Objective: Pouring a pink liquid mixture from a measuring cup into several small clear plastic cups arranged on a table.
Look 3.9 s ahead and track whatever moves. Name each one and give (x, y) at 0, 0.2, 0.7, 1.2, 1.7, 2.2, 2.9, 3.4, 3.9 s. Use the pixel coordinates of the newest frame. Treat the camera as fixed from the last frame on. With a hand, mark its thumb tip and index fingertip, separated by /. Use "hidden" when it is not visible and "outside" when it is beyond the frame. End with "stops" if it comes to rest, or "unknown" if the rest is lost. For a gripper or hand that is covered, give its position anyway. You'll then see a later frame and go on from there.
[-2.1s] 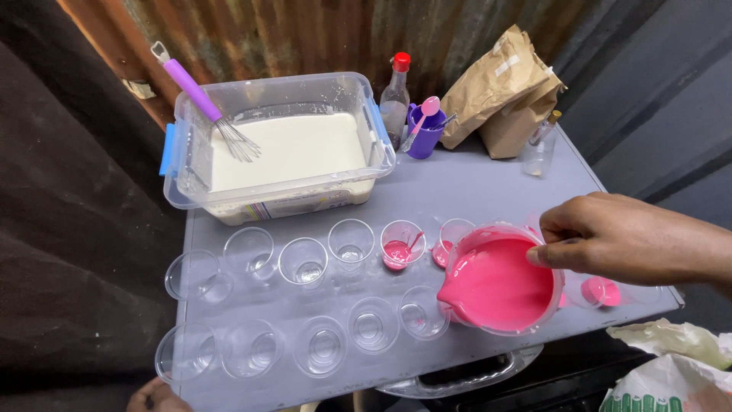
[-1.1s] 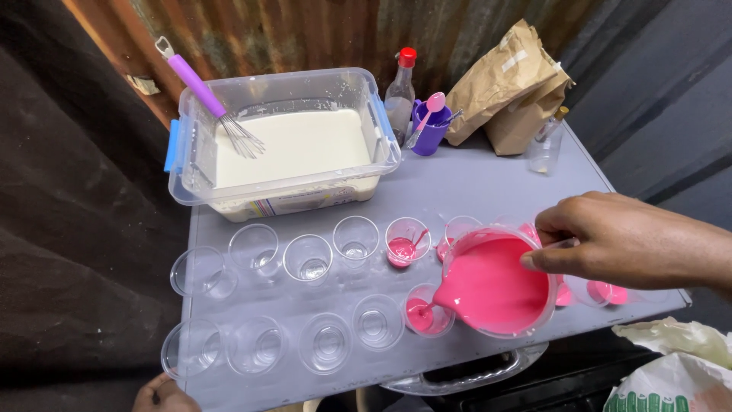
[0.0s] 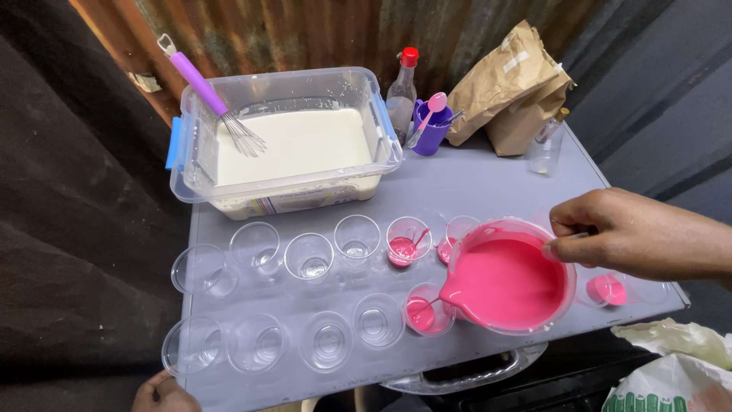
clear plastic measuring jug: (510, 277) (516, 273) (507, 264) (448, 283) (430, 287) (432, 283) (443, 278) (452, 264) (443, 208)
right hand: (553, 251)/(593, 256) (559, 246)/(594, 252) (549, 235)/(584, 241) (472, 252)/(521, 253) (444, 263)/(492, 259) (455, 253)/(498, 246) (479, 241)/(506, 231) (487, 231)/(517, 217) (475, 183)/(507, 180)

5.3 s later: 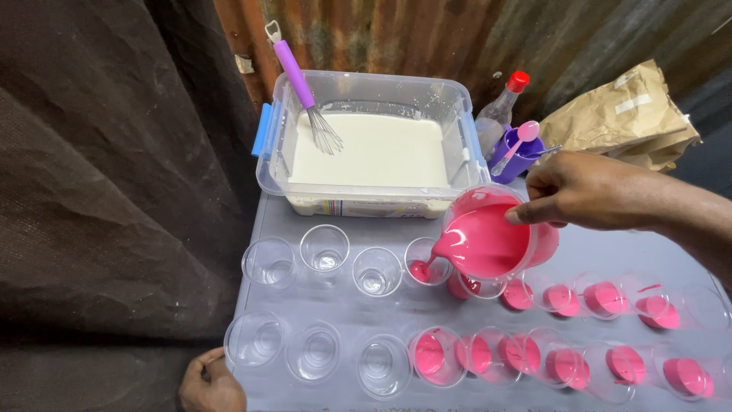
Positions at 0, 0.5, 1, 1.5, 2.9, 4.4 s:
clear plastic measuring jug: (494, 235) (495, 234) (492, 232) (504, 226) (452, 229) (428, 232)
right hand: (513, 216)/(558, 218) (510, 217)/(558, 213) (513, 216)/(559, 221) (534, 208)/(582, 208) (480, 204)/(527, 211) (440, 208)/(487, 198)

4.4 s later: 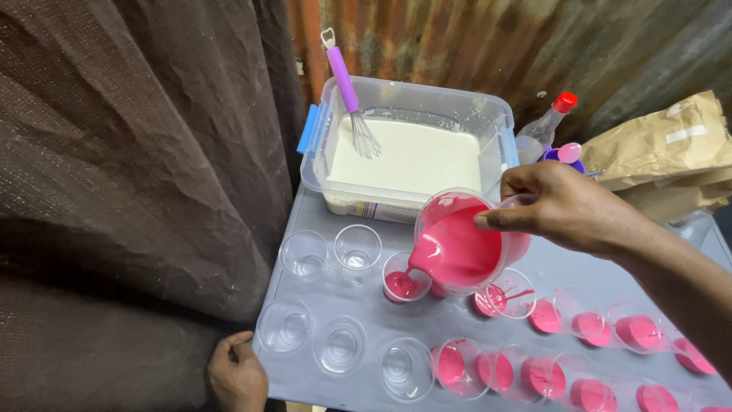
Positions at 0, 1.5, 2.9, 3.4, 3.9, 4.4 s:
clear plastic measuring jug: (467, 240) (473, 242) (514, 268) (470, 340) (461, 343) (457, 343)
right hand: (481, 218)/(531, 212) (493, 218)/(535, 222) (560, 238)/(592, 245) (492, 308)/(532, 309) (477, 318)/(519, 314) (478, 325)/(517, 320)

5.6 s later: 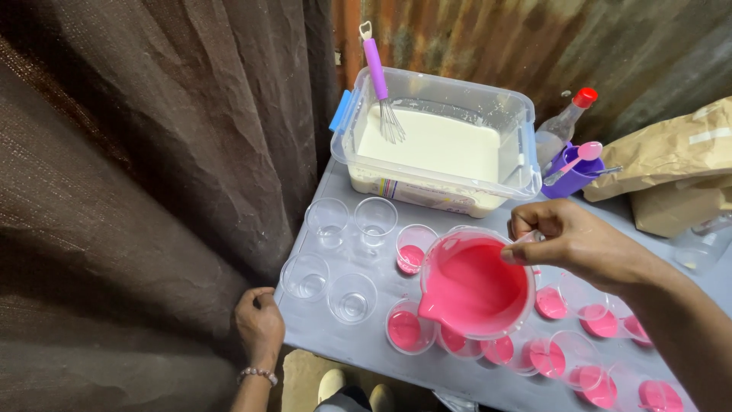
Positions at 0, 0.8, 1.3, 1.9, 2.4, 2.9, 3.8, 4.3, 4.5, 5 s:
clear plastic measuring jug: (477, 284) (480, 280) (478, 272) (439, 255) (409, 250) (390, 253) (374, 254) (380, 255) (385, 259) (389, 255)
right hand: (505, 255)/(539, 248) (507, 252)/(538, 245) (508, 243)/(537, 233) (468, 228)/(494, 220) (423, 225)/(451, 216) (398, 232)/(429, 217) (379, 242)/(410, 225) (386, 239)/(417, 222) (390, 236)/(422, 217) (404, 228)/(437, 213)

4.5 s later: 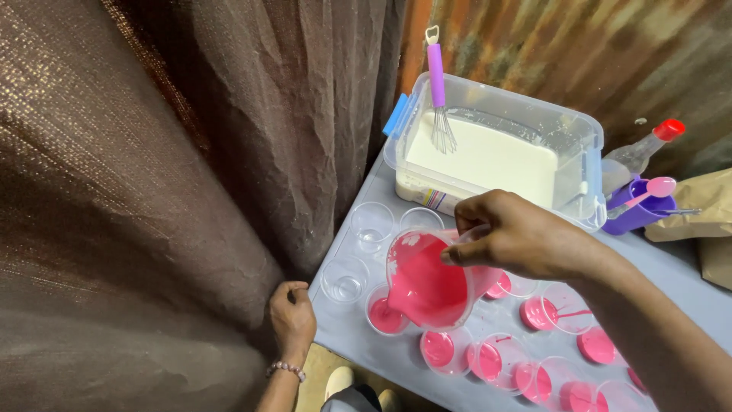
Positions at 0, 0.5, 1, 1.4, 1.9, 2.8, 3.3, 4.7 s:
clear plastic measuring jug: (438, 278) (443, 275) (452, 268) (487, 236) (490, 205) (491, 202) (486, 198) (495, 208)
right hand: (446, 255)/(485, 242) (462, 249)/(501, 239) (482, 242)/(512, 235) (524, 213)/(562, 210) (499, 177)/(556, 177) (473, 174)/(535, 176) (468, 171)/(531, 175) (523, 181)/(556, 196)

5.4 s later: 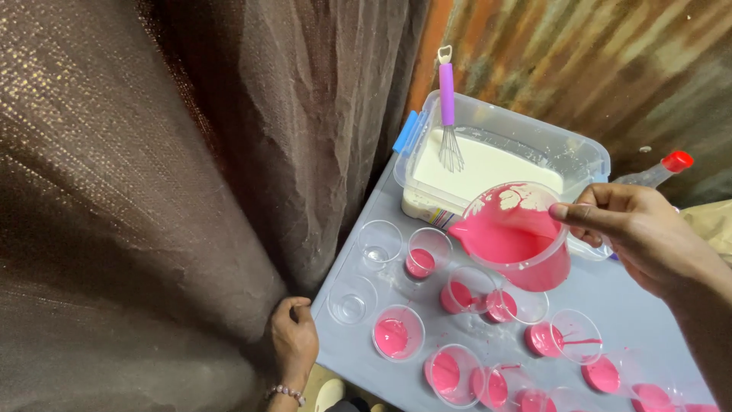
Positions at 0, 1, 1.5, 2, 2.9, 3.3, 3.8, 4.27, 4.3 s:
clear plastic measuring jug: (515, 235) (450, 215) (429, 213) (426, 210) (429, 216) (438, 218) stops
right hand: (554, 209)/(592, 230) (443, 184)/(495, 191) (411, 188)/(458, 190) (408, 186)/(451, 186) (418, 194)/(462, 196) (446, 191)/(487, 201) (450, 193)/(480, 210) (466, 201)/(486, 214) (468, 201)/(488, 214)

